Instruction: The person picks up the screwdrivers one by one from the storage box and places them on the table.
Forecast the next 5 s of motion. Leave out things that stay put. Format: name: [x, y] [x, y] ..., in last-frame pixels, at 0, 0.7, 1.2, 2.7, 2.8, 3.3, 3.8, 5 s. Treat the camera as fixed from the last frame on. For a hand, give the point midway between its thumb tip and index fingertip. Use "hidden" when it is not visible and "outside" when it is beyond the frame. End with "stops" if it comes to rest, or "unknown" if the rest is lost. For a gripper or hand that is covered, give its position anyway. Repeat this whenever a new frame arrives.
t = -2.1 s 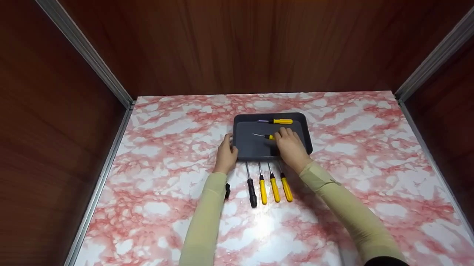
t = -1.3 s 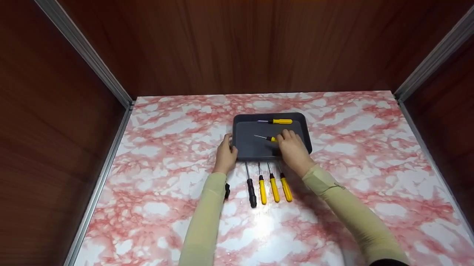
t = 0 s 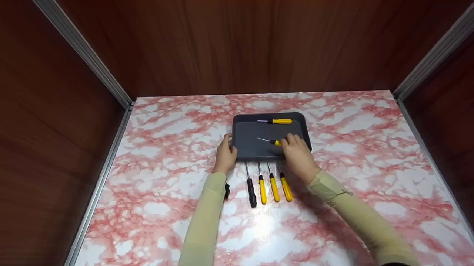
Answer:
yellow-handled screwdriver: [276, 143] [278, 144] [279, 146] [287, 153] [287, 153] [288, 156] [291, 158] [295, 165]
right hand: [289, 146] [292, 149] [293, 150] [296, 155] [296, 155] [296, 156] [301, 160] [306, 167]

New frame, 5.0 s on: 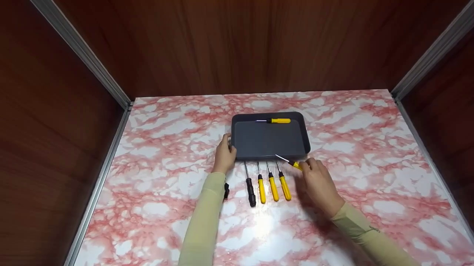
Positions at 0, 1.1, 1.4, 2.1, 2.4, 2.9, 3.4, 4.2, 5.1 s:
yellow-handled screwdriver: [294, 164] [298, 174] [299, 175] [297, 176] stops
right hand: [305, 166] [308, 176] [309, 177] [306, 178] [305, 179] [303, 179] [301, 178] [296, 179] [294, 179]

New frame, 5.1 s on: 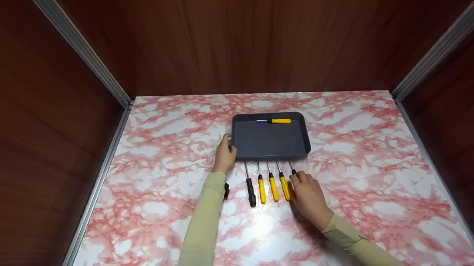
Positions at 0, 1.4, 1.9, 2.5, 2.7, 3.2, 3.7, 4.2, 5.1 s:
right hand: [294, 179] [296, 178] [295, 180] [295, 182] [295, 183] [295, 184] [294, 183] [292, 179] [298, 157]

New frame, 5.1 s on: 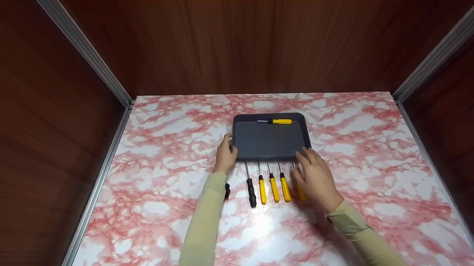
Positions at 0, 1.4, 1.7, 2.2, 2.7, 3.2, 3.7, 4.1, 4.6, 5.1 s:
right hand: [299, 158] [297, 135] [295, 133] [294, 130] [291, 128] [288, 126] [286, 124] [283, 122] stops

